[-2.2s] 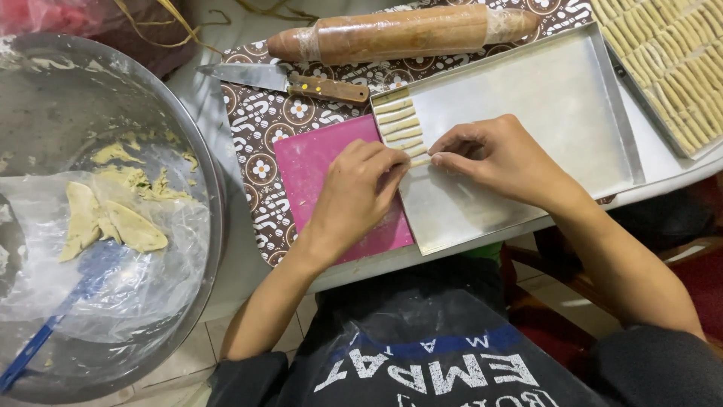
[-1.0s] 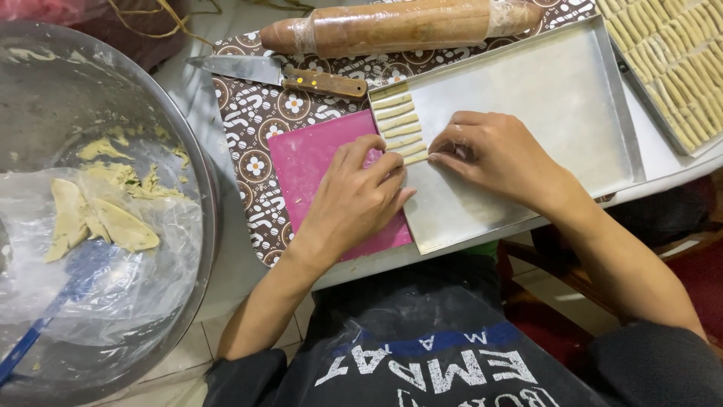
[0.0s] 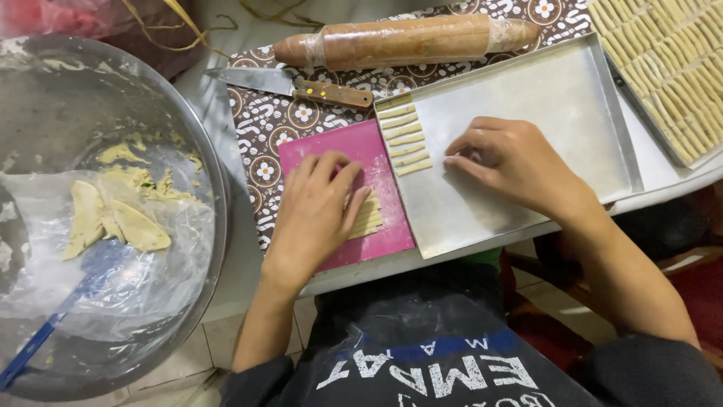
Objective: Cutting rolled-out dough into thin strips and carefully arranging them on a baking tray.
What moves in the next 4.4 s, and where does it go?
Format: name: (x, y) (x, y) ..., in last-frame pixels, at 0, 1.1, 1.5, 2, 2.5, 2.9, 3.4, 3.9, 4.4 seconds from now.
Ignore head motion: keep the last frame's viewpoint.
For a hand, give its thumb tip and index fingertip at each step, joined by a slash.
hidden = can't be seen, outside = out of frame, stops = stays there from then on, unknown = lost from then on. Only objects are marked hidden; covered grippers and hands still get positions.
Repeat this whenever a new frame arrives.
thin dough strip: hidden (428, 190) (430, 183) (430, 183) (432, 179) (422, 177) stops
left hand: (364, 189)/(361, 172) (414, 200)/(423, 183) (420, 188)/(424, 173) (412, 189)/(418, 179) (417, 199)/(419, 187) (420, 207)/(412, 187) stops
right hand: (452, 165)/(451, 158) (442, 200)/(427, 170) (444, 183)/(436, 172) (449, 178)/(438, 165) (454, 180)/(453, 166) (443, 182)/(443, 172) stops

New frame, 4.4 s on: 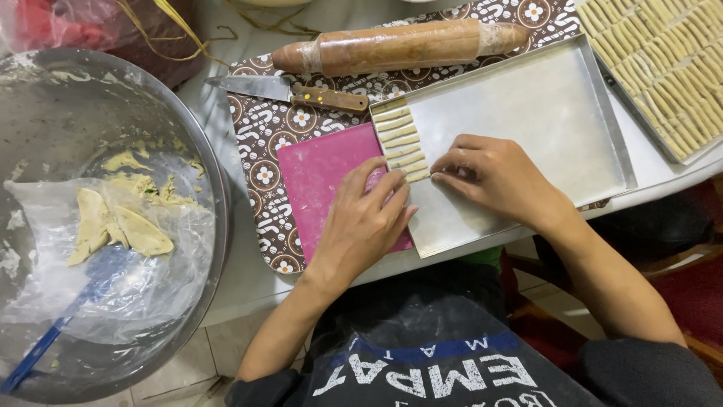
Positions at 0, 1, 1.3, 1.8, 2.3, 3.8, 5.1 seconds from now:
thin dough strip: hidden (362, 202) (391, 208) (421, 201) (419, 192) (415, 185) (415, 186)
left hand: (412, 204)/(406, 187) (352, 208)/(349, 200) (379, 217)/(388, 204) (408, 206)/(411, 192) (403, 198)/(407, 188) (415, 216)/(411, 200) (356, 217)/(356, 207)
right hand: (437, 178)/(436, 170) (446, 190)/(441, 178) (412, 223)/(402, 195) (435, 203)/(431, 196) (437, 193)/(435, 187) (437, 188)/(435, 183) (450, 186)/(448, 181)

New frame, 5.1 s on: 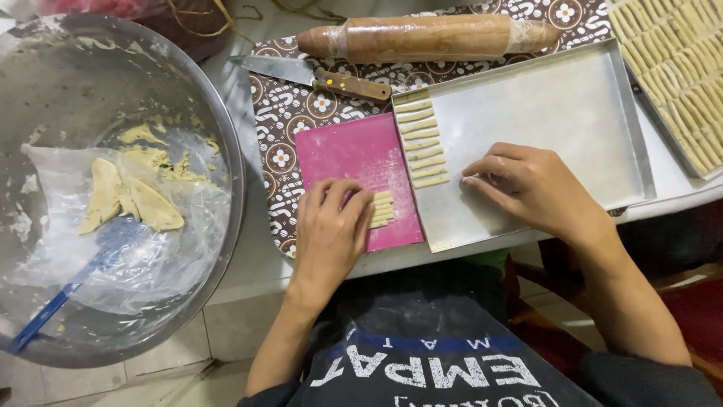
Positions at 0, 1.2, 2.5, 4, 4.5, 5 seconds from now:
thin dough strip: (380, 196) (445, 190) (439, 189) stops
left hand: (370, 207)/(371, 197) (434, 198)/(437, 188) (434, 214)/(427, 201) (375, 214)/(370, 190) (373, 215)/(373, 208) (379, 210)/(389, 196)
right hand: (468, 182)/(466, 178) (458, 192)/(451, 184) (457, 196)/(457, 187) (474, 183)/(472, 177) (467, 185)/(466, 179) (461, 194)/(459, 184)

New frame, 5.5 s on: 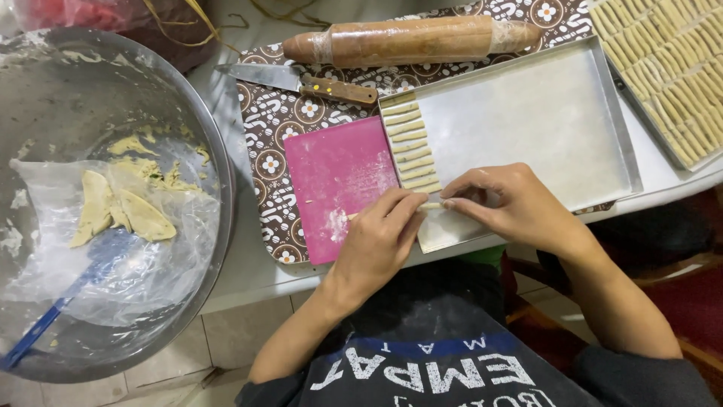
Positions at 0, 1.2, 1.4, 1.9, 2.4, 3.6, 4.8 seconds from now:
left hand: (424, 213)/(429, 198) (428, 225)/(414, 211) (431, 227)/(420, 210) (429, 225)/(416, 209) (430, 226)/(422, 206) (431, 225)/(416, 202) (429, 222)/(416, 200)

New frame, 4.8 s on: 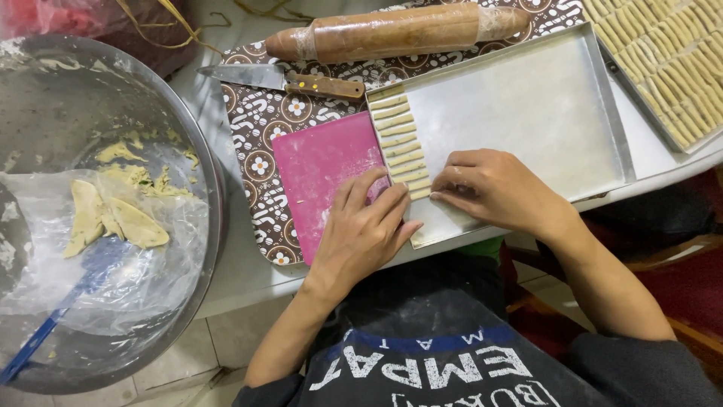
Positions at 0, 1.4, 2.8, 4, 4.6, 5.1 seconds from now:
thin dough strip: hidden (363, 212) (424, 209) stops
left hand: (421, 218)/(407, 196) (355, 219)/(355, 214) (414, 216)/(416, 203) (423, 235)/(412, 218) (363, 223)/(359, 207) (361, 224)/(361, 221)

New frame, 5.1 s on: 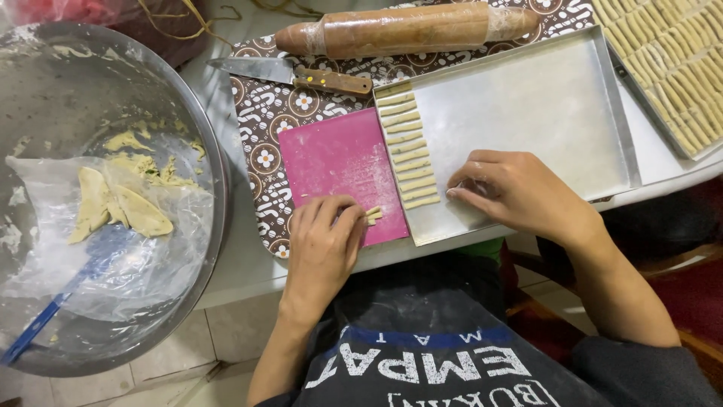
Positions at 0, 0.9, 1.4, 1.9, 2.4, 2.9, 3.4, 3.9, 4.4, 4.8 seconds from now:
thin dough strip: (372, 210) (417, 196) (426, 195) (433, 205) (449, 186) (476, 172) (446, 215) (428, 214) stops
curved thin dough strip: (374, 216) (415, 204) (425, 202) (425, 207) (408, 199) (410, 210) (405, 204) (380, 192) (354, 181) (354, 181)
left hand: (363, 218)/(363, 215) (407, 198)/(410, 187) (421, 209)/(424, 194) (426, 209)/(429, 190) (414, 207)/(415, 187) (386, 210)/(398, 203) (393, 208)/(397, 203) (384, 208)/(385, 195) (436, 245)/(418, 222) (433, 241)/(418, 222)
right hand: (452, 196)/(452, 188) (420, 200)/(414, 186) (435, 204)/(430, 193) (431, 214)/(422, 197) (464, 188)/(455, 178) (482, 182)/(473, 168) (449, 218)/(448, 209) (450, 217)/(451, 205) (448, 211)/(449, 205) (449, 208)/(446, 203)

